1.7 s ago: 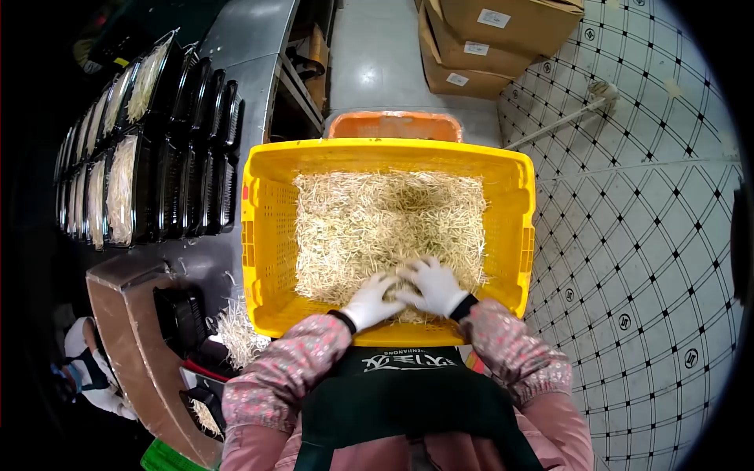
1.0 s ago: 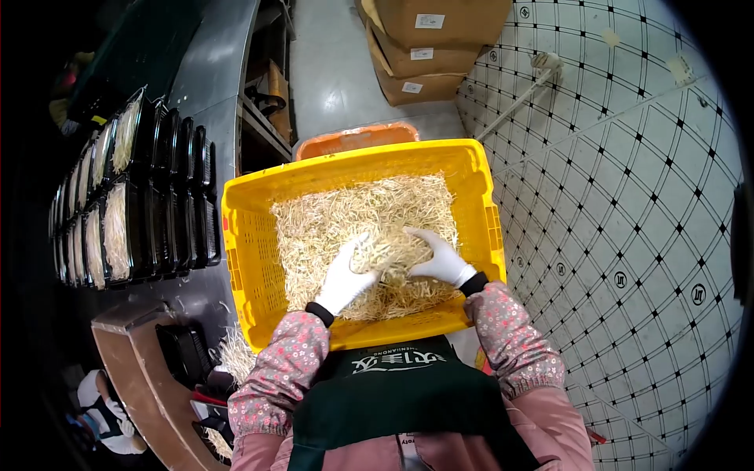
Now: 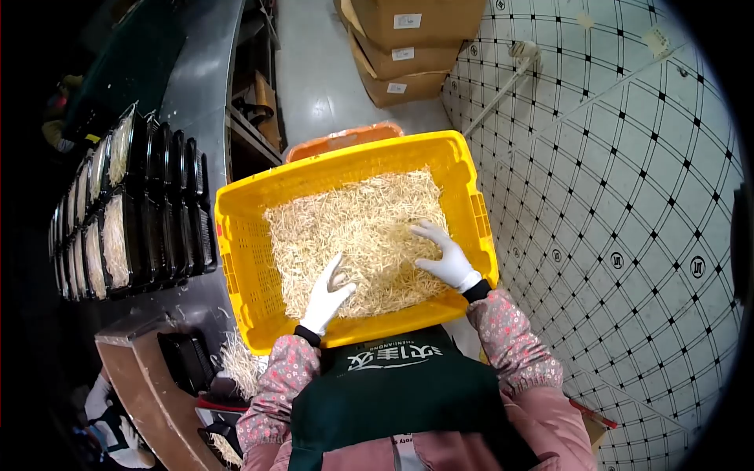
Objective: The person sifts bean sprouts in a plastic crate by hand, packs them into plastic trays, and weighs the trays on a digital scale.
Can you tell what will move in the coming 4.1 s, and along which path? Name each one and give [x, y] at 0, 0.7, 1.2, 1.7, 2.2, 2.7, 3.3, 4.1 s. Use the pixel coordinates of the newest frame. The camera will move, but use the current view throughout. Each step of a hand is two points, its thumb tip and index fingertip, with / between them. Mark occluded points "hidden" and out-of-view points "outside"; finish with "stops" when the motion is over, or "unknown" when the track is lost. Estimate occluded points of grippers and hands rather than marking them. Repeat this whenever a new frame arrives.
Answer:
handful of bean sprouts: hidden hidden hidden hidden hidden hidden [381, 286] [398, 265]
left hand: [352, 288]/[338, 256] [381, 300]/[376, 283] [350, 261]/[336, 241] [364, 306]/[356, 286] [368, 295]/[363, 269] [340, 293]/[340, 274] [374, 300]/[371, 271] [295, 360]/[287, 335]
right hand: [418, 265]/[414, 231] [382, 301]/[387, 279] [411, 242]/[421, 220] [385, 287]/[375, 259] [403, 284]/[394, 263] [417, 276]/[413, 254] [382, 301]/[381, 251] [377, 265]/[372, 242]

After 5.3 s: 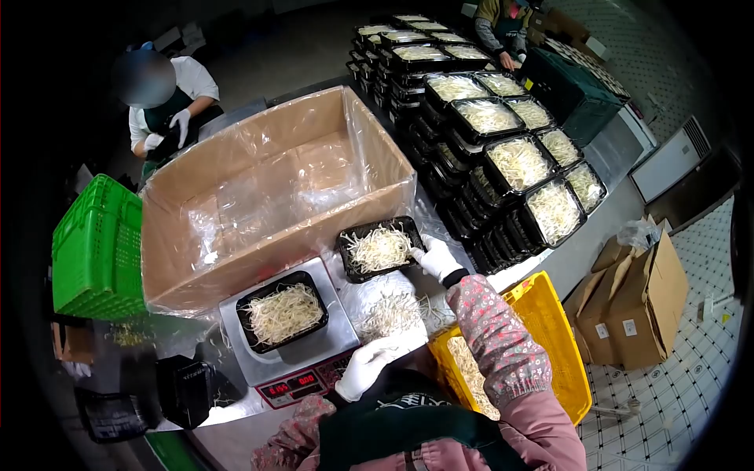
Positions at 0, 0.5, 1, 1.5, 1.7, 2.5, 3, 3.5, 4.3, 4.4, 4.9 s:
black plastic tray: [379, 248] [376, 248] [372, 245] [372, 245] [372, 245] [372, 245] [375, 248] [377, 248] [419, 270] stops
small pile of bean sprouts: [395, 316] [395, 316] [395, 316] [404, 305] [397, 300] [380, 249] [374, 258] [396, 247] [415, 265] stops
left hand: [388, 356]/[397, 342] [389, 348]/[396, 333] [412, 340]/[377, 306] [407, 326]/[387, 290] [395, 316]/[384, 305] [368, 269]/[371, 248] [363, 252]/[366, 221] [388, 259]/[391, 234] [465, 356]/[471, 345] [460, 361]/[466, 351] [466, 378]/[472, 369]
right hand: [413, 247]/[418, 237] [419, 248]/[428, 236] [512, 340]/[510, 339] [433, 318]/[413, 284] [419, 303]/[406, 288] [399, 243]/[391, 225] [386, 254]/[368, 242] [448, 259]/[445, 235] [458, 377]/[468, 359] [468, 382]/[469, 371] [501, 391]/[518, 374]

